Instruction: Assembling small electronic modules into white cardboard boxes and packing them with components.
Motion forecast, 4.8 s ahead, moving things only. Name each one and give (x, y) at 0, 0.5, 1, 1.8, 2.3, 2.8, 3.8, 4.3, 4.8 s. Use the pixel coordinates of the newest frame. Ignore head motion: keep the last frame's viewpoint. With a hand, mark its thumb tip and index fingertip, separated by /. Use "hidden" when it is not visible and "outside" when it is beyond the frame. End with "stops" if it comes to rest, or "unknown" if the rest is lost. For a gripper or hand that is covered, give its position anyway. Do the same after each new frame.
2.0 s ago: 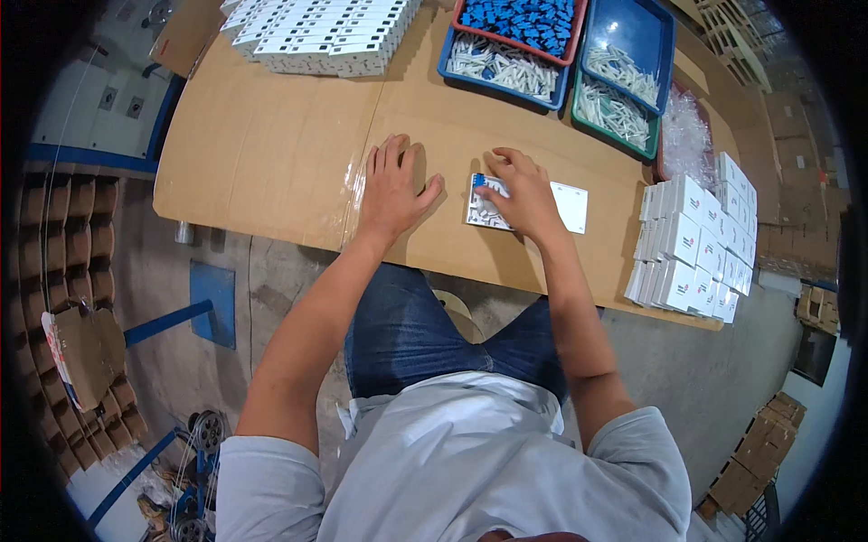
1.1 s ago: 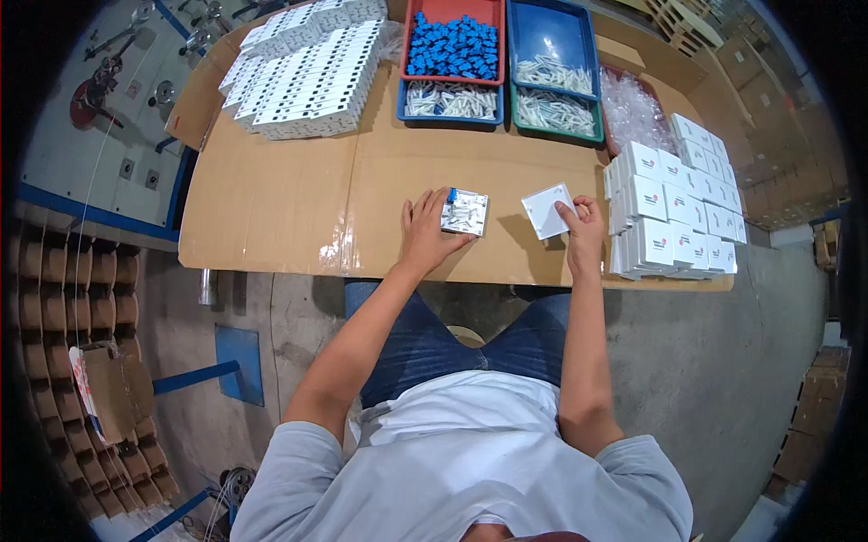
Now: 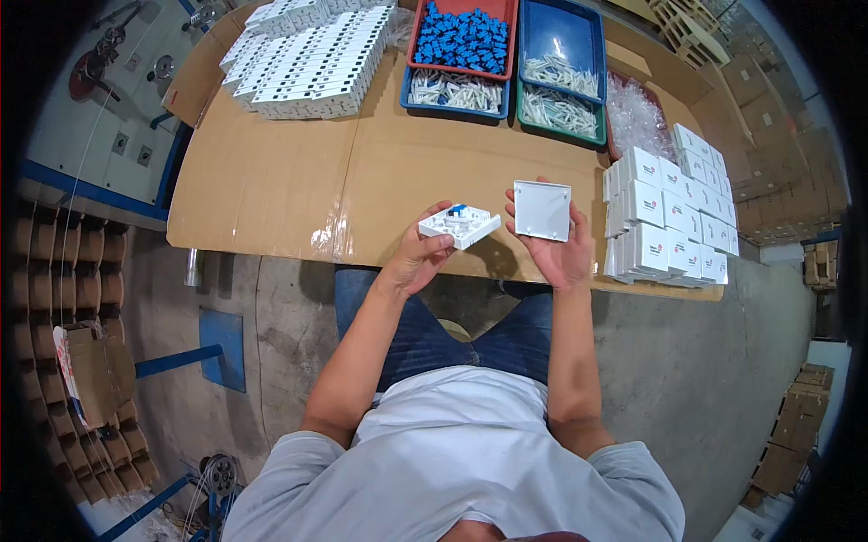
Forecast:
white module base with blue connector: (458, 225) (456, 233) (464, 242) (461, 240) (482, 225) (485, 249) (481, 223) (506, 218) (475, 247)
white square module lid with logo: (541, 211) (506, 208) (472, 243) (468, 243) (482, 237) (486, 255) (488, 225) (510, 215) (478, 248)
left hand: (448, 238)/(452, 201) (429, 216)/(464, 205) (448, 223)/(479, 221) (449, 227)/(472, 222) (462, 243)/(449, 208) (475, 264)/(470, 237) (458, 227)/(459, 211) (388, 217)/(391, 205) (467, 258)/(477, 235)
right hand: (574, 201)/(536, 179) (508, 227)/(505, 195) (458, 267)/(462, 222) (457, 276)/(458, 221) (493, 239)/(501, 217) (485, 266)/(490, 239) (463, 255)/(490, 215) (511, 231)/(516, 216) (485, 261)/(481, 230)

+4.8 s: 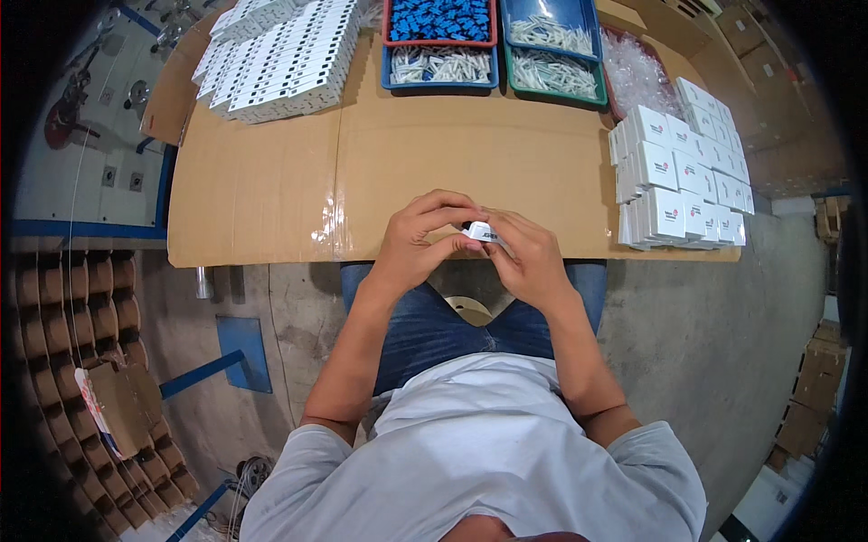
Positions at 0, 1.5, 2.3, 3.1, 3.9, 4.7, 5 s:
white module base with blue connector: (480, 232) (304, 29) (267, 19) stops
white square module lid with logo: (483, 234) (305, 26) (268, 17) stops
left hand: (473, 245)/(481, 219) (342, 197)/(326, 184) stops
right hand: (492, 245)/(484, 213) (320, 25)/(325, 10) (256, 28)/(266, 19) (253, 31)/(266, 24) stops

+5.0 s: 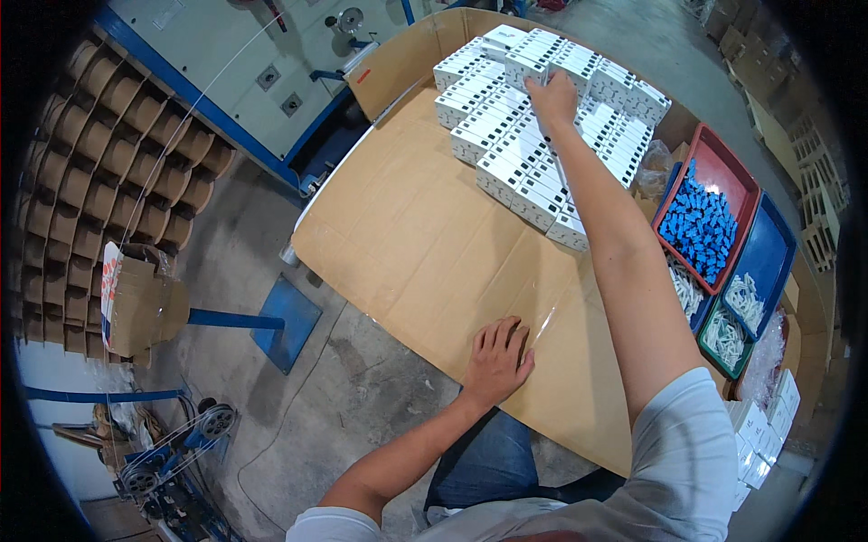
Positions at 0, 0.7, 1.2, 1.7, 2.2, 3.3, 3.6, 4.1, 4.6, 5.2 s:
white square module base: hidden hidden hidden hidden hidden (760, 415) (759, 442) (642, 484) (619, 482) (624, 482)
white square module lid with logo: hidden hidden hidden hidden hidden (763, 414) (761, 442) (644, 483) (624, 485) (627, 483)
left hand: (530, 352)/(525, 330) (530, 351)/(525, 326) (521, 331)/(514, 307) (568, 416)/(578, 400) (555, 388)/(555, 382) (561, 389)/(556, 384) (569, 389)/(568, 383) (657, 465)/(664, 467) (629, 461)/(634, 468) (633, 468)/(638, 470)
right hand: (527, 79)/(550, 78) (584, 309)/(581, 306) (624, 431)/(621, 427) (632, 452)/(629, 446) (714, 483)/(714, 478) (767, 417)/(766, 422) (764, 454)/(765, 444) (659, 480)/(663, 466) (599, 502)/(637, 467) (608, 505)/(642, 465)

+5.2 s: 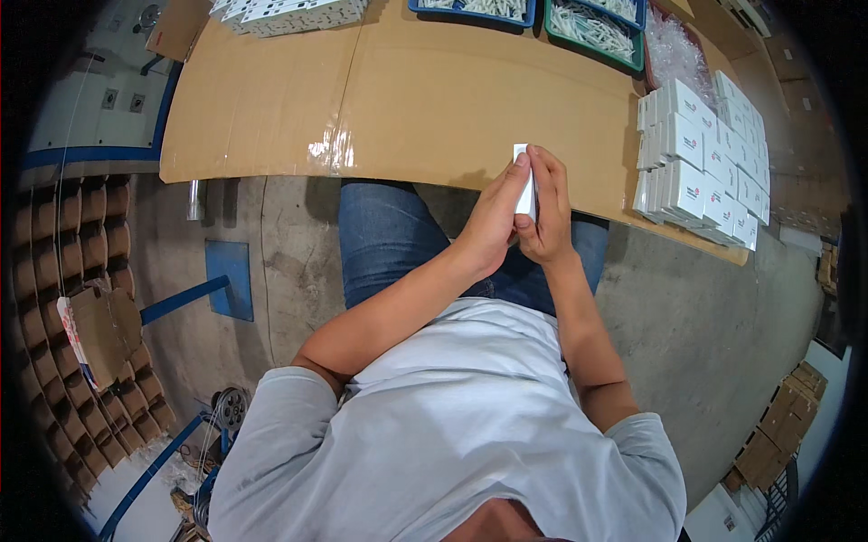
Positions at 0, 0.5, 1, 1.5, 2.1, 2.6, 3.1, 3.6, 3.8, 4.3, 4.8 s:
white square module base: (522, 183) (520, 191) (504, 182) (517, 178) (521, 179) (516, 179) (505, 183) (494, 196) (494, 194) (486, 201) (483, 176)
white square module lid with logo: (529, 183) (527, 191) (515, 182) (525, 179) (528, 180) (523, 179) (515, 183) (506, 194) (505, 195) (500, 196) (494, 175)
left hand: (519, 158)/(543, 170) (518, 171)/(542, 185) (501, 160)/(519, 162) (504, 161)/(526, 176) (514, 175)/(533, 184) (511, 178)/(531, 189) (493, 161)/(521, 168) (457, 147)/(513, 160) (462, 147)/(510, 161) (460, 157)/(501, 172) (447, 151)/(487, 149)
right hand: (513, 215)/(531, 151) (523, 226)/(529, 164) (514, 215)/(516, 150) (503, 205)/(523, 147) (510, 198)/(519, 156) (514, 197)/(518, 160) (511, 194)/(515, 145) (480, 233)/(501, 159) (479, 236)/(496, 165) (485, 224)/(493, 172) (476, 208)/(496, 147)

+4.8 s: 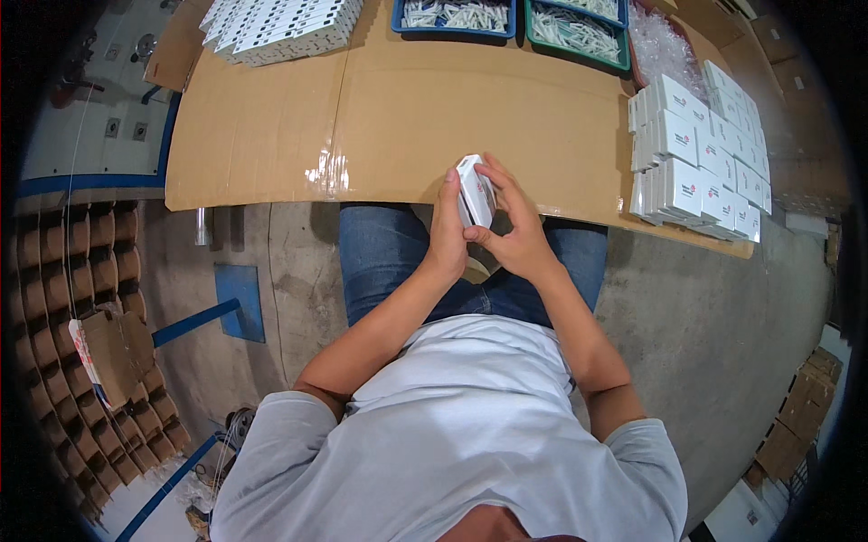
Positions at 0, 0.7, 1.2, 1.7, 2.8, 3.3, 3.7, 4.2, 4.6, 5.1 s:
white square module base: (469, 194) (466, 157) (484, 139) (467, 121) stops
white square module lid with logo: (480, 192) (538, 160) (541, 133) stops
small clear plastic bag: hidden hidden hidden hidden hidden (699, 51) (590, 148) (515, 193) (495, 169) (507, 159)
left hand: (435, 171)/(477, 165) (432, 137)/(452, 132) (491, 176)/(460, 121) (489, 152)/(443, 108) (486, 162)/(439, 111) (482, 162)/(435, 114) (534, 141)/(531, 122) (499, 161)/(502, 167) (468, 147)/(477, 152) (503, 194)/(500, 179)
right hand: (466, 226)/(483, 163) (561, 167)/(545, 165) (536, 160)/(539, 141) (533, 161)/(542, 144) (686, 73)/(686, 68) (701, 54)/(701, 58) (602, 142)/(601, 139) (529, 170)/(526, 173) (503, 193)/(500, 191) (521, 183)/(517, 184)

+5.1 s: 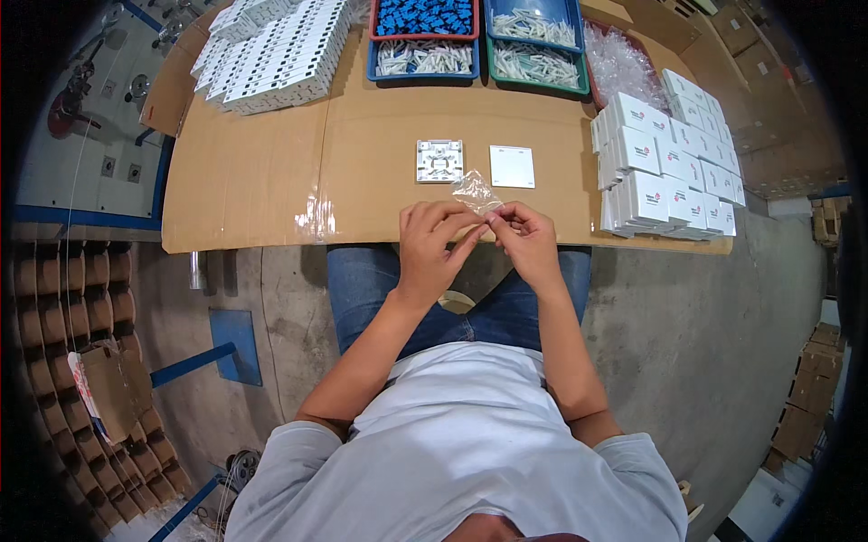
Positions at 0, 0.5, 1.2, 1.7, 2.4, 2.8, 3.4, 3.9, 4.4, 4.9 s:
small clear plastic bag: (476, 194) (480, 206) (467, 203) (451, 217) (455, 234) (453, 223) (469, 234) stops
left hand: (475, 226)/(470, 213) (473, 228)/(472, 219) (461, 212)/(465, 209) (448, 205)/(462, 202) (466, 246)/(465, 216) (463, 237)/(456, 209) (480, 255)/(478, 215) stops
right hand: (492, 215)/(489, 216) (486, 221)/(482, 220) (488, 208)/(493, 199) (466, 222)/(468, 213) (470, 229)/(466, 225) (483, 214)/(477, 208) (481, 219)/(462, 224) (479, 229)/(463, 238) (472, 233)/(459, 240) (474, 225)/(459, 231)

